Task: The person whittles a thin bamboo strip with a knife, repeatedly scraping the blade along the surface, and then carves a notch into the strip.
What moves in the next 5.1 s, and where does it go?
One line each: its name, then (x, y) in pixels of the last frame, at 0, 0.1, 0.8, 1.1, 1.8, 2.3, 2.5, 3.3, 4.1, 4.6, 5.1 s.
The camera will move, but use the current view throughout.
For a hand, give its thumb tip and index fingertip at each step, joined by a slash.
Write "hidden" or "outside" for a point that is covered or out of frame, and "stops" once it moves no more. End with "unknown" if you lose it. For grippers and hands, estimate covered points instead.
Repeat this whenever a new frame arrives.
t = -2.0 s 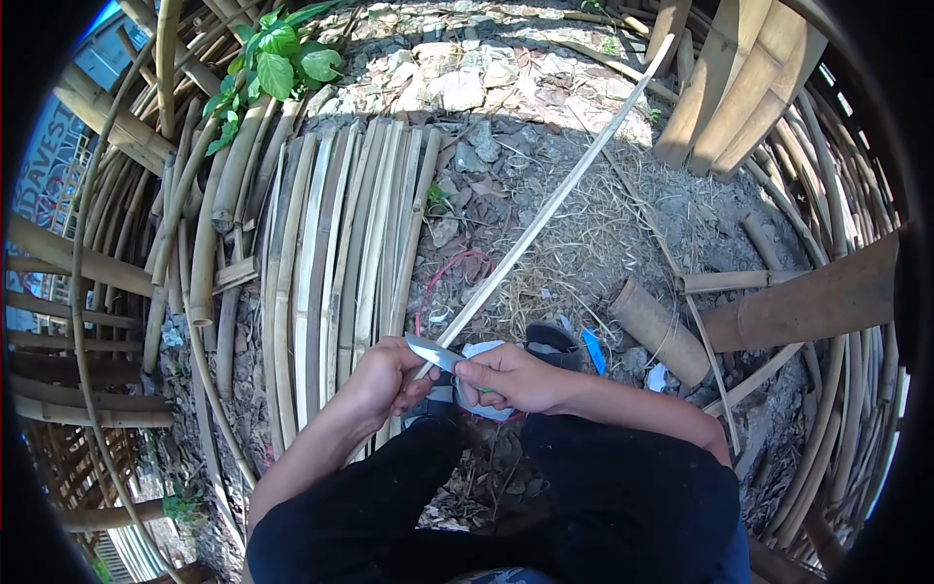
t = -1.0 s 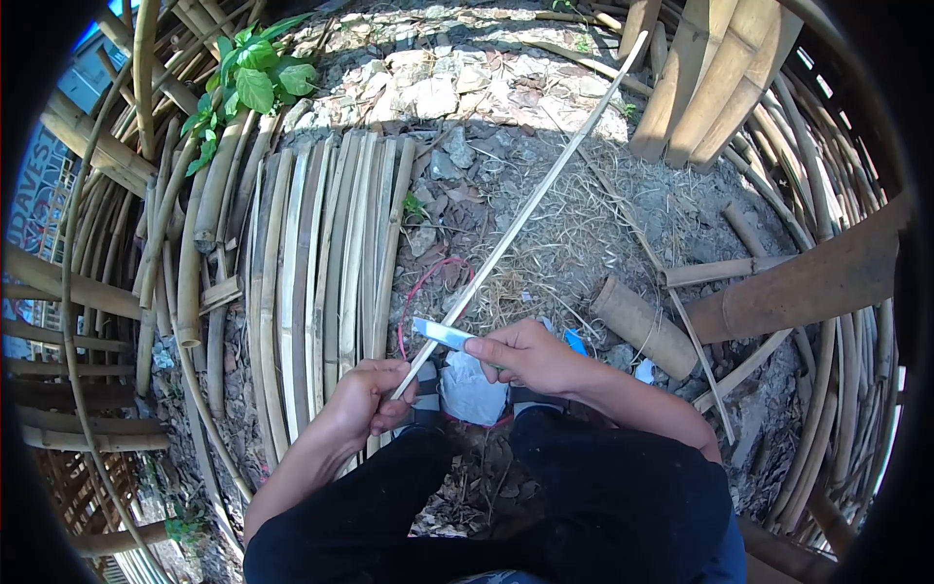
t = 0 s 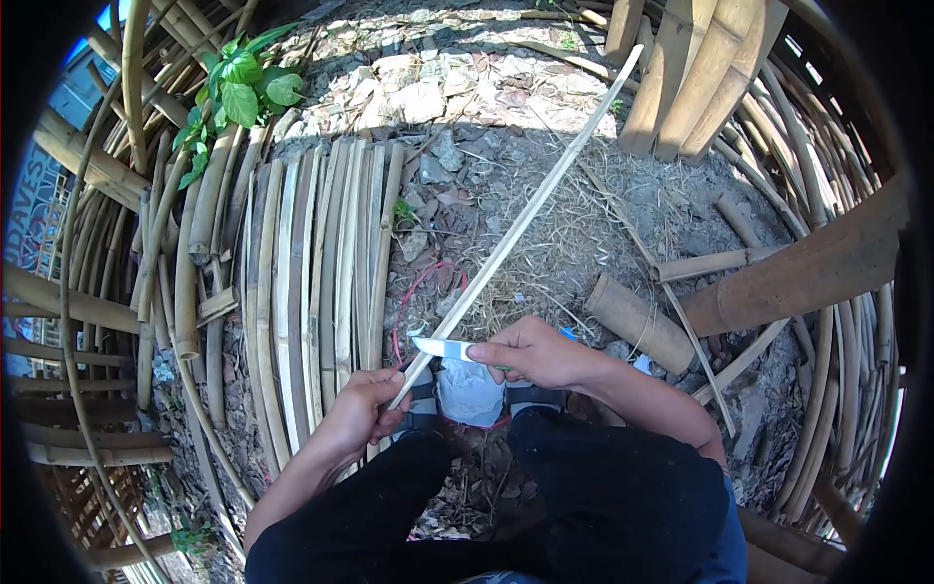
green-handled knife: (467, 352) (469, 351) (507, 277) (449, 377) (465, 357) (465, 361) (518, 274) (497, 308) (463, 361) (453, 364) (451, 367)
right hand: (470, 349)/(498, 382) (473, 347)/(501, 382) (508, 278)/(518, 325) (453, 376)/(475, 410) (466, 355)/(487, 391) (471, 353)/(491, 390) (522, 275)/(531, 311) (501, 302)/(514, 336) (458, 367)/(464, 393) (445, 357)/(471, 395) (450, 357)/(482, 391)

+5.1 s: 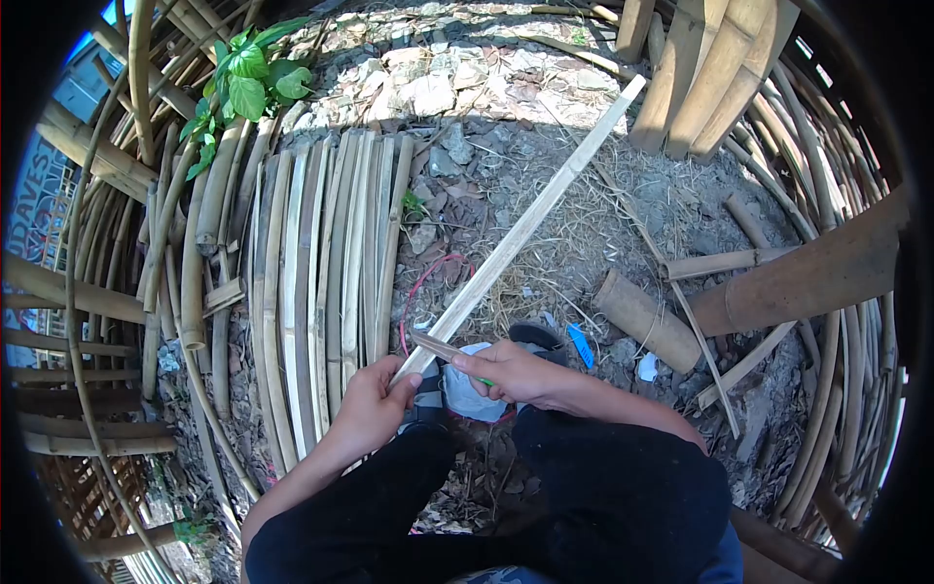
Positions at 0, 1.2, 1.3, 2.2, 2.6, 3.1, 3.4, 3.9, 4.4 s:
long pale bamboo strip: (517, 237) (518, 232) (518, 233) (521, 236) (522, 237) (514, 239) (513, 221) (515, 216) (527, 214)
green-handled knife: (458, 361) (505, 293) (509, 291) (492, 340) (516, 293) (577, 239) (569, 263) (544, 256) (529, 249)
right hand: (457, 350)/(489, 385) (503, 295)/(521, 331) (508, 287)/(526, 327) (492, 342)/(516, 374) (516, 291)/(538, 330) (569, 246)/(578, 285) (567, 264)/(561, 287) (547, 260)/(533, 287) (530, 252)/(553, 295)

